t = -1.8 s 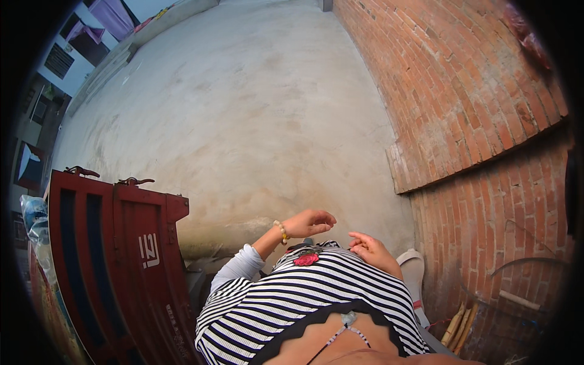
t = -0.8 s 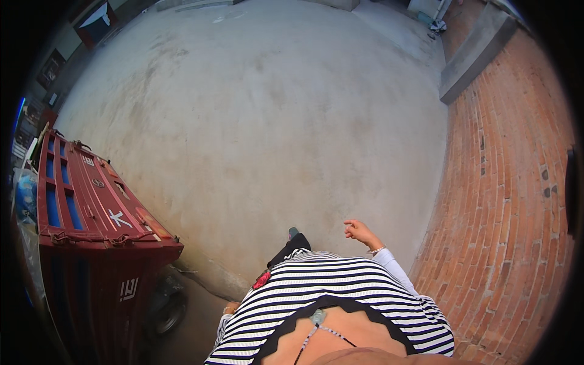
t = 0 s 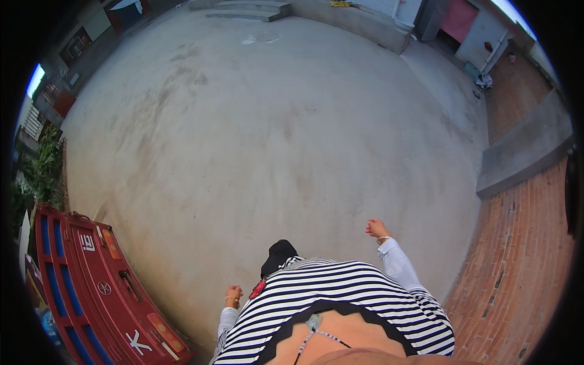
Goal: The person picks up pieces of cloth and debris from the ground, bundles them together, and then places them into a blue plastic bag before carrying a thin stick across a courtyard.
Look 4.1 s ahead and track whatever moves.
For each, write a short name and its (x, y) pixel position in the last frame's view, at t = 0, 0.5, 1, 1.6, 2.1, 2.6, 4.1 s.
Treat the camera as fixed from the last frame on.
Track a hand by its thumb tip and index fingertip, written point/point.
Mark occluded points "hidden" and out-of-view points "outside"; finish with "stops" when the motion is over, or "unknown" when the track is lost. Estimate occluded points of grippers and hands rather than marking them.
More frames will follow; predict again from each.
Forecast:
left hand: (240, 287)/(241, 286) (237, 155)/(238, 156) (257, 115)/(256, 117) (263, 39)/(263, 41) (279, 34)/(278, 36) (284, 11)/(284, 12) outside/(332, 0)
right hand: (369, 224)/(368, 223) (357, 166)/(358, 167) (343, 86)/(342, 88) (341, 57)/(340, 59) (334, 27)/(333, 29) (333, 18)/(332, 19) (349, 6)/(353, 7)

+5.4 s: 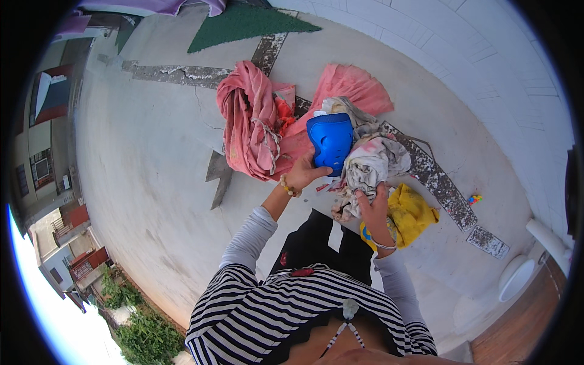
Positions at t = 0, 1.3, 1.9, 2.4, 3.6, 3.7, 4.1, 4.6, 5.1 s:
pink cloth: (269, 128) (269, 128) (269, 128) (269, 128) (269, 128) (269, 128) (269, 128) (269, 128) (226, 94)
yellow bag with blue logo: (406, 215) (406, 215) (403, 218) (400, 217) (371, 204) (343, 189) (247, 138) (262, 129) (246, 114)
blue knee pad with straps: (330, 141) (238, 126) stops
dirty white rag: (370, 164) (289, 130) (289, 130) (289, 130) (289, 130) (289, 130) (289, 130) (289, 130) (253, 155)
red ribbon: (372, 142) (372, 142) (371, 164) (305, 104) (247, 213) (240, 212) (241, 207) (270, 141) (269, 140)
left hand: (331, 172)/(330, 148) (348, 160)/(354, 152) (388, 181)/(387, 180) (343, 127)/(345, 127) (234, 216)/(238, 215) (230, 224)/(232, 222) (226, 185)/(218, 170) (268, 147)/(268, 135) (260, 147)/(262, 137)
right hand: (358, 193)/(369, 177) (410, 216)/(412, 213) (400, 225)/(416, 209) (406, 230)/(408, 220) (379, 211)/(381, 204) (357, 194)/(359, 186) (268, 149)/(273, 140) (342, 148)/(358, 151) (238, 127)/(238, 116)

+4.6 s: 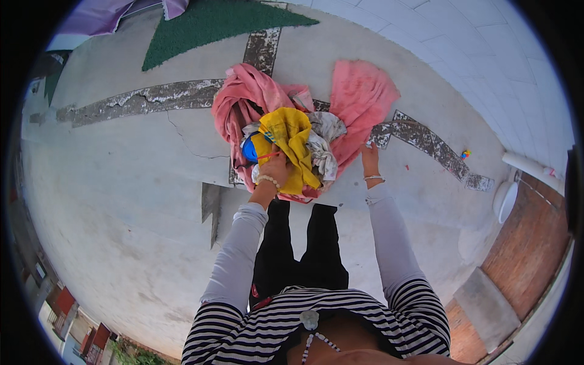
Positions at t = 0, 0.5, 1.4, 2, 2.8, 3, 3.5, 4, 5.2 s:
pink cloth: (306, 105) (281, 111) (248, 119) (239, 119) (242, 125) stops
yellow bag with blue logo: (287, 146) (258, 133) (247, 169) (241, 193) (248, 191) stops
dirty white rag: (323, 141) (280, 179) hidden hidden hidden hidden hidden hidden hidden
red ribbon: (268, 156) (258, 155) (196, 163) (273, 148) (368, 136) (363, 156) (372, 177) (400, 234) hidden
small colorful toy: (465, 154) (465, 154) (465, 154) (465, 154) (465, 154) (464, 151) (453, 178) (482, 189) hidden
thin bent stick: (402, 120) (402, 120) (402, 120) (402, 120) (402, 120) (401, 118) (400, 133) (411, 174) (340, 199)
left hand: (291, 164)/(284, 151) (278, 167)/(272, 155) (242, 138)/(227, 121) (221, 132)/(218, 120) (366, 139)/(367, 131) (374, 127)/(376, 113) (379, 149)/(375, 146) (395, 212)/(390, 210) (350, 228)/(345, 225)
right hand: (360, 143)/(369, 141) (271, 152)/(266, 138) (248, 185)/(237, 170) (261, 165)/(269, 156) (440, 174)/(444, 166) (455, 153)/(460, 146) (453, 180)/(454, 174) (481, 194)/(478, 186) unknown

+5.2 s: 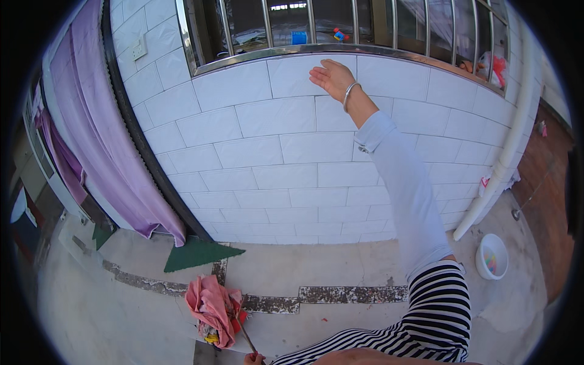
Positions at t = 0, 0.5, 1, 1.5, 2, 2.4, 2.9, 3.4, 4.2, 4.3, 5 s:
red ribbon: hidden (269, 356) outside outside hidden hidden hidden hidden hidden hidden hidden
thin bent stick: (245, 333) (231, 316) outside hidden hidden hidden hidden hidden (52, 313) (47, 306) (42, 281)
left hand: (261, 354)/(261, 354) (254, 338)/(254, 339) outside unknown
right hand: (324, 60)/(322, 62) (340, 192)/(331, 191) outside outside unknown

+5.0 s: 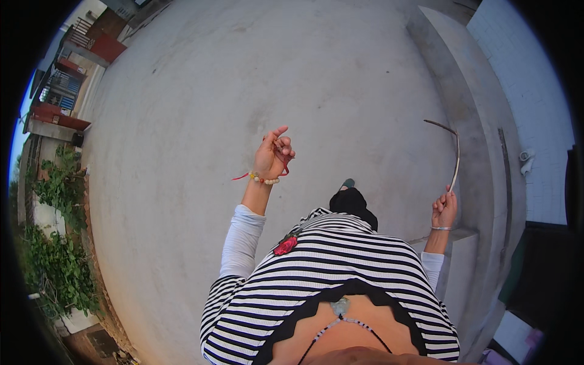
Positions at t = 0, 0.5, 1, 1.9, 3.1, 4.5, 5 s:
red ribbon: (283, 162) (277, 101) outside outside outside outside outside
thin bent stick: (457, 151) (374, 32) (401, 5) outside outside hidden hidden
left hand: (270, 132)/(285, 128) (255, 86)/(259, 84) outside outside outside outside outside
right hand: (448, 194)/(447, 188) (386, 56)/(382, 55) (404, 18)/(403, 19) outside outside outside outside

